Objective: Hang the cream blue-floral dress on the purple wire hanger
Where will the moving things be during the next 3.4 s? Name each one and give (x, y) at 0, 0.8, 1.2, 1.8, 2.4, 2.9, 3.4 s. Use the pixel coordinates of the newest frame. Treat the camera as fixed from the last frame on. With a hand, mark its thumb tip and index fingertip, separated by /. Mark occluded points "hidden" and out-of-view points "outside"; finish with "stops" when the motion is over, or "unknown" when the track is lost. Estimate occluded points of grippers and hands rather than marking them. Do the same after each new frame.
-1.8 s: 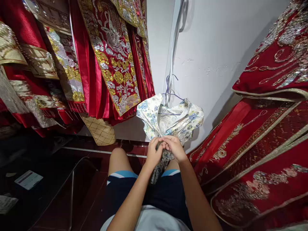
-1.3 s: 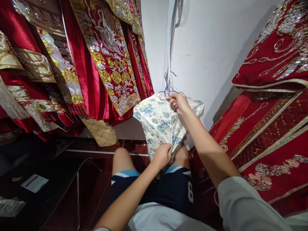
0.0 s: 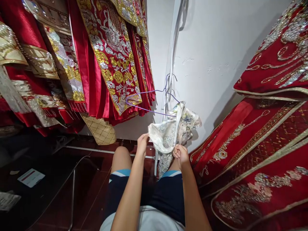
cream blue-floral dress: (172, 135) (164, 161) (152, 140) (157, 136) (161, 140) (168, 130) (162, 131)
purple wire hanger: (161, 103) (161, 103) (161, 103) (161, 103) (170, 105) (168, 94) (168, 94)
left hand: (150, 133)/(149, 136) (155, 161)/(150, 164) (136, 129)/(133, 133) (135, 110)/(137, 114) (146, 101)/(149, 101) (137, 99)/(137, 99) (133, 112)/(133, 107)

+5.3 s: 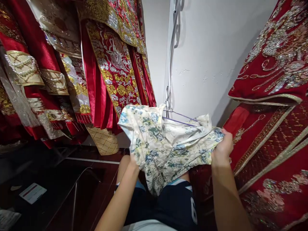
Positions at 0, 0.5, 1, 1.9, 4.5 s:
cream blue-floral dress: (165, 146) (173, 133) (161, 136) (159, 137) (165, 172)
purple wire hanger: (171, 117) (174, 99) (169, 103) (167, 111) (167, 111)

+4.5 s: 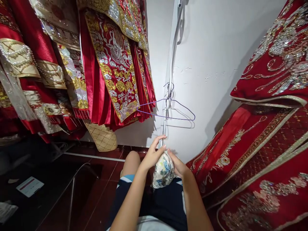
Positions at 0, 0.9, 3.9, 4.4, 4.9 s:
cream blue-floral dress: (163, 170) (155, 152) hidden (163, 141) (153, 135)
left hand: (167, 145)/(169, 140) (145, 134)/(143, 137) unknown
right hand: (167, 147)/(164, 152) (173, 120)/(172, 123) (203, 149)/(201, 136) (181, 145)/(178, 148) (160, 150)/(162, 158)

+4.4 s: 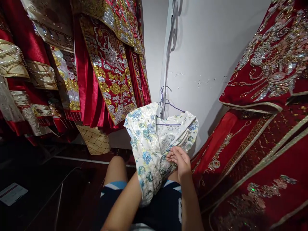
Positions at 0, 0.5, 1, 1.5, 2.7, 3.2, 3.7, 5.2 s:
cream blue-floral dress: (155, 144) (146, 138) (157, 138) (159, 134) (159, 139) (159, 165) (160, 171) (155, 144)
right hand: (173, 148)/(170, 151) (153, 153)/(155, 162) (154, 153)/(154, 161) (165, 111)/(164, 115) (164, 144)/(165, 150) (171, 145)/(164, 150) (165, 154)/(165, 153) (182, 123)/(192, 111)

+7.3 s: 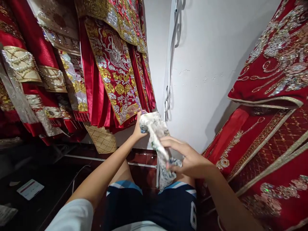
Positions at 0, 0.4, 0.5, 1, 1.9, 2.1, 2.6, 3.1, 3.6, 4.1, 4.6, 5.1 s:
cream blue-floral dress: (160, 142) (116, 166) (133, 165) (163, 134) (162, 137) (155, 135) (159, 136) (157, 136) (157, 137) (163, 134) stops
purple wire hanger: (144, 114) (142, 121) (148, 121) (178, 101) (168, 110) stops
right hand: (165, 172)/(155, 148) (181, 134)/(175, 132) (187, 141)/(182, 141) (211, 116)/(204, 114) (190, 144)/(193, 142) (165, 146)/(163, 157) (160, 154)/(166, 159) (160, 153)/(169, 161) (168, 152)/(168, 159) (166, 146)/(164, 151) (169, 105)/(168, 107) (169, 119)/(170, 123)

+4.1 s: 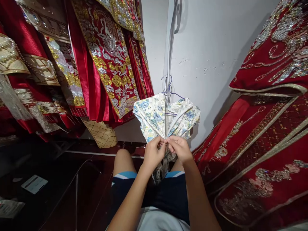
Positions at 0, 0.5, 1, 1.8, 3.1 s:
cream blue-floral dress: (164, 127) (163, 127) (162, 128) (172, 146) (159, 143)
left hand: (165, 145)/(166, 147) (168, 139)/(167, 140) (155, 88)/(156, 92) (163, 130)/(164, 132) (134, 127)/(132, 129)
right hand: (167, 138)/(166, 143) (169, 97)/(168, 100) (169, 112)/(170, 116) (197, 141)/(195, 145) (177, 114)/(178, 114)

